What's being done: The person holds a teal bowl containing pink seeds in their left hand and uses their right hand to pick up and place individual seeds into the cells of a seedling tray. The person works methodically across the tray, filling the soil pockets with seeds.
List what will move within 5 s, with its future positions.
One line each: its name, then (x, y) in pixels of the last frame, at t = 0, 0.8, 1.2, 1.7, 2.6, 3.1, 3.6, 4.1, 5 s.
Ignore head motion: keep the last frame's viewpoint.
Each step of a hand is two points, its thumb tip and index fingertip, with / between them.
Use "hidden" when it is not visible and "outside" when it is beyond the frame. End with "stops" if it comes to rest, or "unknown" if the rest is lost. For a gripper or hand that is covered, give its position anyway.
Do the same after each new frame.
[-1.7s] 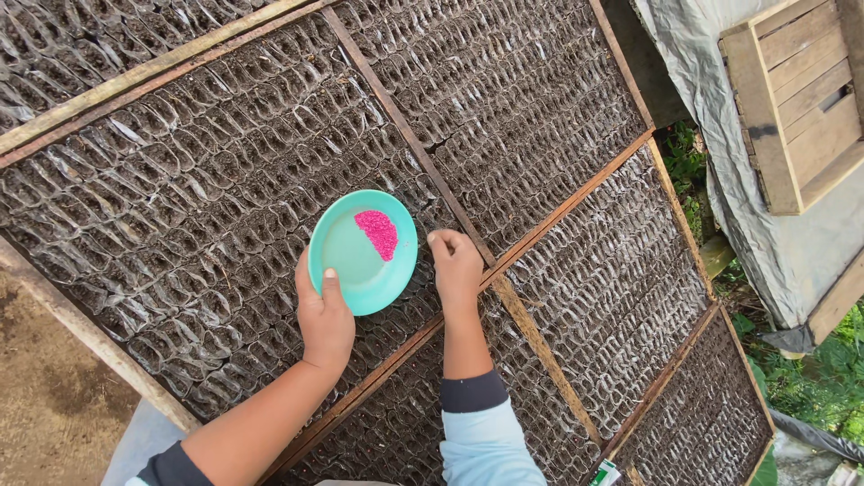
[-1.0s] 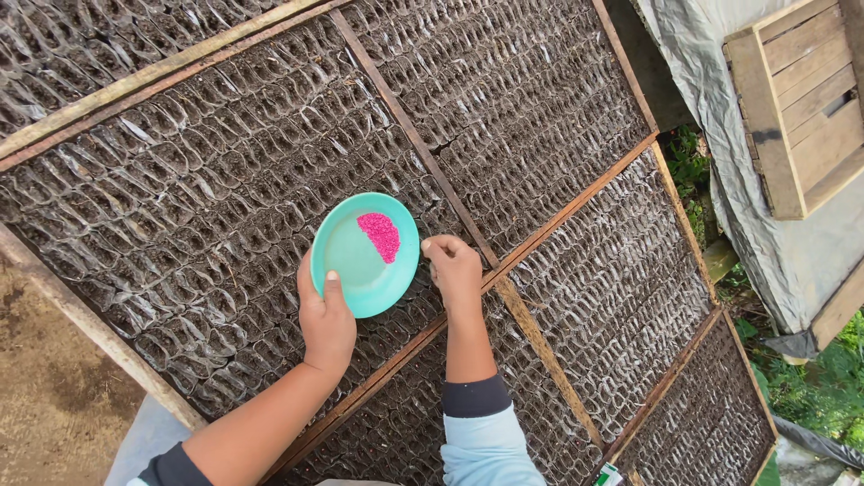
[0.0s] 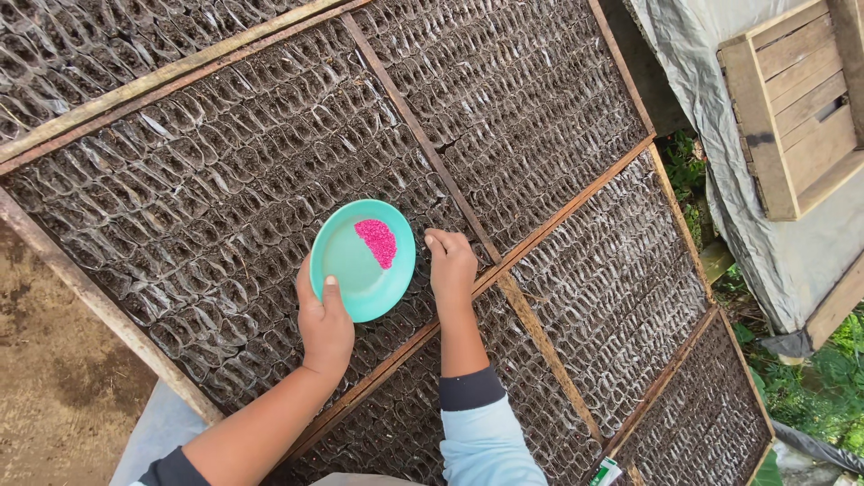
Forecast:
teal bowl of pink seeds: (362, 261) (362, 266) (352, 262) (342, 261) (336, 279) (312, 286) (317, 295) (305, 305) (203, 313)
left hand: (324, 281)/(311, 254) (321, 286)/(309, 258) (313, 285)/(299, 257) (301, 285)/(286, 258) (295, 302)/(281, 276) (269, 313)/(254, 286) (271, 318)/(258, 289) (259, 329)/(245, 299) (145, 346)/(114, 315)
right hand: (437, 235)/(432, 228) (410, 263)/(412, 258) (403, 265)/(406, 262) (416, 247)/(415, 248) (400, 269)/(394, 274) (407, 265)/(402, 266) (377, 284)/(380, 281) (387, 282)/(383, 281) (411, 335)/(411, 330)

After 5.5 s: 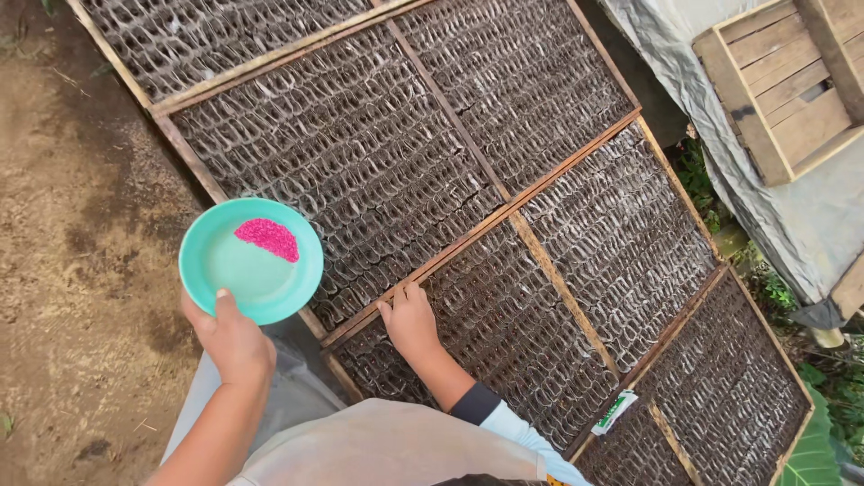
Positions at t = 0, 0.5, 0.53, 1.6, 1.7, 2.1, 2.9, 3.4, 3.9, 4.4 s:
teal bowl of pink seeds: (251, 261) (284, 262) (284, 262) (320, 240) (320, 236) (309, 225) (319, 245) (328, 232) (333, 223) (338, 227)
left hand: (228, 290)/(186, 277) (239, 281)/(214, 254) (239, 280)/(214, 254) (274, 247)/(261, 218) (270, 243)/(257, 216) (262, 213)/(261, 190) (292, 216)/(297, 202) (299, 207)/(307, 192) (300, 206)/(308, 192) (305, 214)/(311, 196)
right hand: (380, 304)/(397, 297) (407, 363)/(430, 342) (412, 363)/(434, 344) (421, 327)/(421, 330) (421, 328)/(421, 329) (423, 317)/(419, 317) (364, 255)/(367, 253) (367, 238)/(381, 233) (371, 243)/(379, 242) (379, 247)/(380, 247)

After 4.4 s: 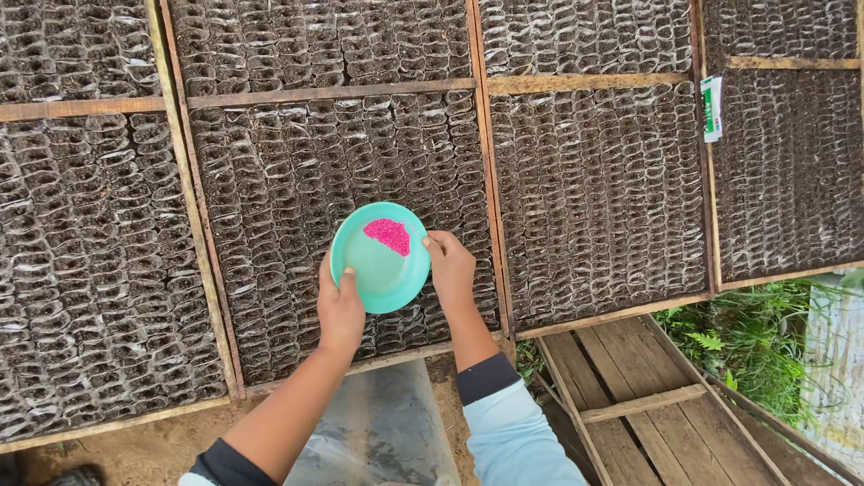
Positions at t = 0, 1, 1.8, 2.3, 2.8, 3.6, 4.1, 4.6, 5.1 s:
teal bowl of pink seeds: (381, 257) (367, 252) (371, 257) (381, 272) (384, 274) (376, 275) (381, 283) (385, 291) (375, 307)
left hand: (344, 271)/(333, 246) (331, 270)/(319, 247) (336, 272)/(325, 250) (342, 283)/(336, 259) (345, 285)/(339, 261) (339, 287)/(333, 262) (342, 295)/(337, 270) (348, 299)/(342, 274) (338, 318)/(333, 292)
right hand: (427, 239)/(426, 236) (437, 214)/(433, 211) (438, 229)/(434, 226) (425, 252)/(430, 247) (431, 251)/(428, 251) (435, 246)/(438, 245) (430, 262)/(429, 261) (422, 267)/(427, 263) (441, 262)/(438, 258)

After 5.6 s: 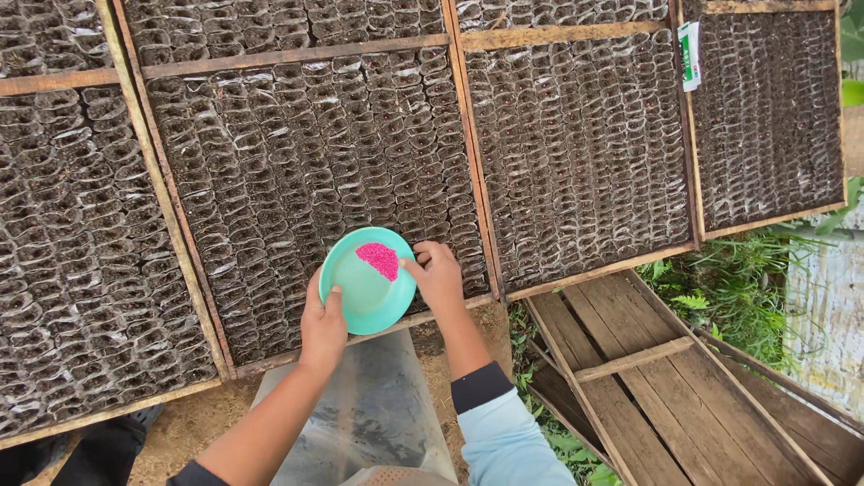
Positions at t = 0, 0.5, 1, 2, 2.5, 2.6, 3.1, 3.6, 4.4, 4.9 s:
teal bowl of pink seeds: (367, 279) (374, 284) (367, 277) (376, 284) (374, 300) (371, 301) (360, 304) stops
left hand: (329, 288)/(323, 263) (337, 289)/(332, 264) (331, 288)/(322, 263) (340, 293)/(334, 266) (340, 308)/(332, 284) (337, 311)/(328, 288) (326, 315)/(317, 290) stops
right hand: (403, 260)/(415, 250) (420, 268)/(420, 260) (426, 258)/(422, 260) (432, 261)/(429, 261) (422, 289)/(423, 288) (424, 285)/(422, 285) (442, 279)/(436, 277) (443, 280)/(437, 278) (436, 297)/(436, 297) (441, 302)/(440, 301)

